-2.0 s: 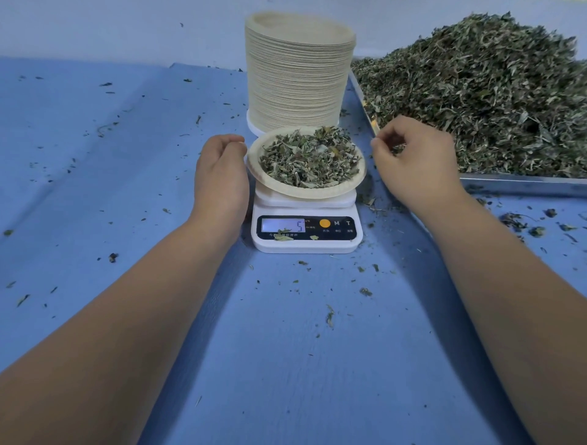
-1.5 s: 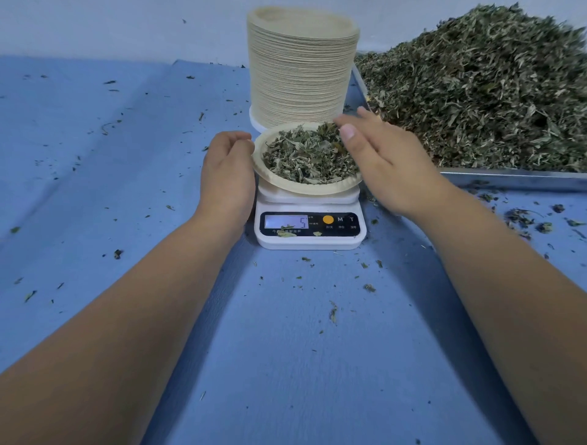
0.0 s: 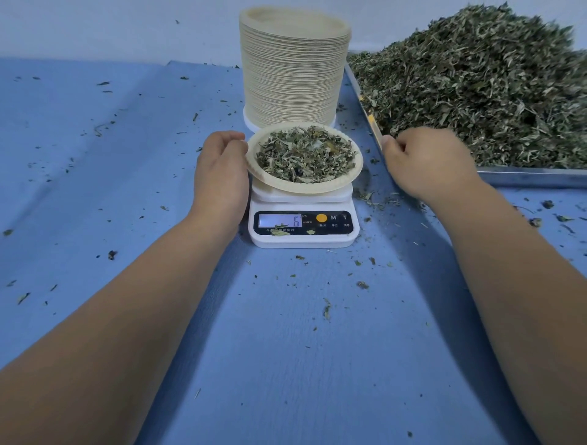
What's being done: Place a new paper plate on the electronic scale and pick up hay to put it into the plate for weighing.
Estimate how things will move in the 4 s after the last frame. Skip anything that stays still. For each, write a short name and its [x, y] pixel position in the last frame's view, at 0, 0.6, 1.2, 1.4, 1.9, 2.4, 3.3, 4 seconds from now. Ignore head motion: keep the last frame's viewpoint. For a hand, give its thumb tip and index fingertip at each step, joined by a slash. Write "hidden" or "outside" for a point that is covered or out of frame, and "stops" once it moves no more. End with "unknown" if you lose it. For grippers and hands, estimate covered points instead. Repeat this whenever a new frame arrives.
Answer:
left hand: [241, 148]/[249, 140] [240, 147]/[249, 141] [238, 146]/[247, 136] [238, 146]/[248, 137] [247, 142]/[260, 122] [249, 140]/[266, 124] [248, 117]/[259, 105] [254, 121]/[258, 104]
right hand: [388, 133]/[411, 163] [387, 129]/[409, 162] [248, 76]/[283, 106] [228, 110]/[258, 119] [252, 97]/[266, 131] [374, 109]/[372, 145] [373, 120]/[370, 142] [361, 135]/[359, 143]

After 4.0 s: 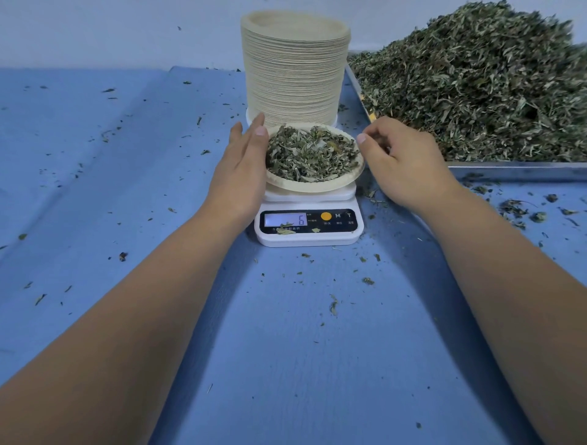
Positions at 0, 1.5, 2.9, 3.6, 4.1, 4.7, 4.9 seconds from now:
left hand: [258, 123]/[261, 106] [244, 132]/[240, 120] [245, 135]/[256, 128] [244, 135]/[248, 125] [253, 140]/[262, 150] [245, 136]/[251, 141] [247, 138]/[259, 147]
right hand: [363, 134]/[361, 141] [385, 137]/[413, 166] [388, 114]/[412, 142] [303, 99]/[301, 120] [361, 138]/[358, 146] [395, 123]/[383, 129] [399, 138]/[380, 144]

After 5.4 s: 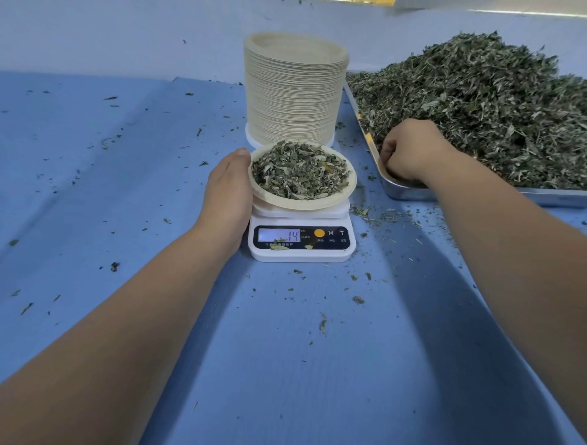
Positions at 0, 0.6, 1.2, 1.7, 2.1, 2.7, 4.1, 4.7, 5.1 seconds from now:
paper plate with hay: [302, 174] [302, 174] [302, 174] [302, 174] [302, 174] [301, 178] [298, 179] [303, 188] [301, 180]
left hand: [244, 157]/[264, 170] [236, 150]/[236, 154] [235, 151]/[240, 157] [248, 152]/[246, 158] [245, 155]/[246, 163] [249, 159]/[265, 168] [250, 166]/[242, 160] [244, 175]/[265, 171] [239, 166]/[257, 161]
right hand: [400, 155]/[386, 165] [343, 124]/[339, 121] [298, 133]/[294, 124] [350, 154]/[346, 147] [350, 162]/[347, 154] [357, 157]/[348, 169] [353, 163]/[347, 167] [356, 166]/[356, 180] [346, 146]/[343, 148]

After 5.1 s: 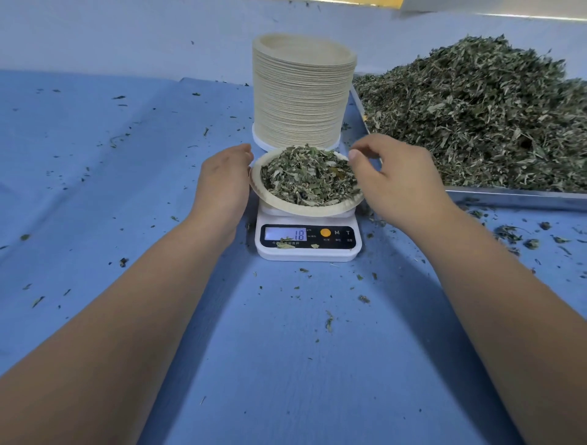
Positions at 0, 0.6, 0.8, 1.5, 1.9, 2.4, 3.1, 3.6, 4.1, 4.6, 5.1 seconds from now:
pinch of hay: hidden [302, 151] [300, 142] [400, 102] hidden hidden hidden hidden hidden hidden hidden
pinch of hay: hidden hidden hidden hidden hidden hidden hidden hidden [299, 172] [306, 149] [391, 137]
left hand: [247, 165]/[264, 161] [246, 158]/[255, 146] [243, 158]/[252, 145] [233, 150]/[242, 141] [237, 150]/[248, 142] [237, 150]/[242, 141] [242, 153]/[249, 139] [271, 159]/[256, 123] [251, 152]/[244, 126] [246, 152]/[247, 130] [252, 154]/[257, 130]
right hand: [354, 147]/[350, 148] [280, 151]/[296, 156] [288, 126]/[299, 134] [389, 89]/[393, 105] [383, 128]/[388, 129] [292, 169]/[294, 158] [394, 92]/[386, 94] [324, 149]/[327, 138] [286, 186]/[280, 163] [301, 148]/[297, 141] [385, 137]/[383, 128]

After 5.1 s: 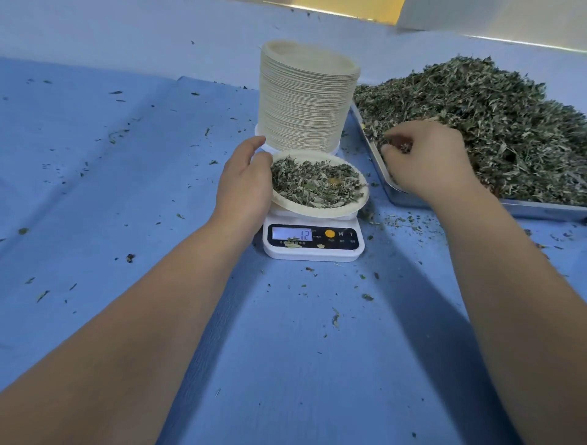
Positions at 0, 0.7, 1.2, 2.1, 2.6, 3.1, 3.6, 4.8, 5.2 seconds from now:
paper plate with hay: [316, 184] [316, 184] [316, 184] [316, 184] [316, 184] [316, 184] [316, 184] [314, 183] [273, 175]
pinch of hay: hidden [327, 179] [358, 141] hidden hidden hidden hidden hidden hidden
pinch of hay: hidden hidden hidden hidden [287, 173] [303, 136] [322, 121] hidden hidden
left hand: [260, 155]/[264, 132] [258, 159]/[266, 142] [259, 158]/[266, 142] [259, 160]/[268, 144] [253, 152]/[266, 142] [253, 148]/[268, 142] [269, 159]/[274, 138] [264, 164]/[257, 149] [228, 151]/[239, 142]
right hand: [387, 145]/[384, 136] [329, 181]/[317, 177] [368, 127]/[360, 120] [288, 185]/[281, 157] [283, 177]/[277, 168] [307, 138]/[310, 134] [325, 125]/[332, 118] [372, 161]/[368, 174] [319, 172]/[317, 177]

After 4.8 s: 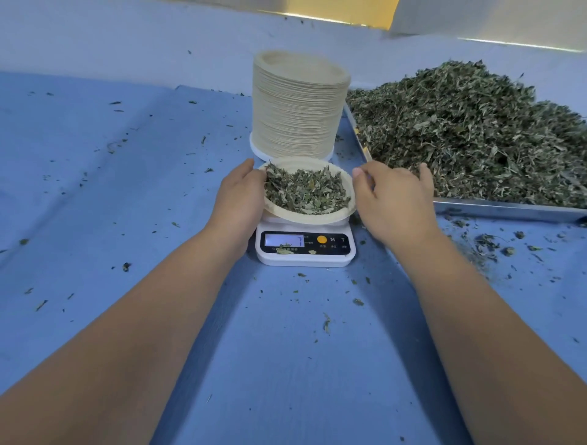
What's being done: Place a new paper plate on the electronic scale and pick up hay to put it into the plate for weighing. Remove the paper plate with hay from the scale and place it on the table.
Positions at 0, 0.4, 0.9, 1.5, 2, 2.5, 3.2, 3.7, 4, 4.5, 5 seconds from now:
paper plate with hay: [306, 190] [265, 183] [28, 209] outside outside outside outside outside outside hidden hidden
left hand: [257, 172]/[251, 157] [221, 161]/[232, 152] outside/[1, 174] outside outside outside outside outside [75, 160]/[97, 139] [276, 109]/[295, 87] [290, 86]/[302, 92]
right hand: [362, 168]/[360, 180] [309, 180]/[308, 184] [33, 257]/[89, 212] outside outside outside outside outside [81, 186]/[56, 142] [367, 181]/[371, 159] [372, 184]/[374, 164]

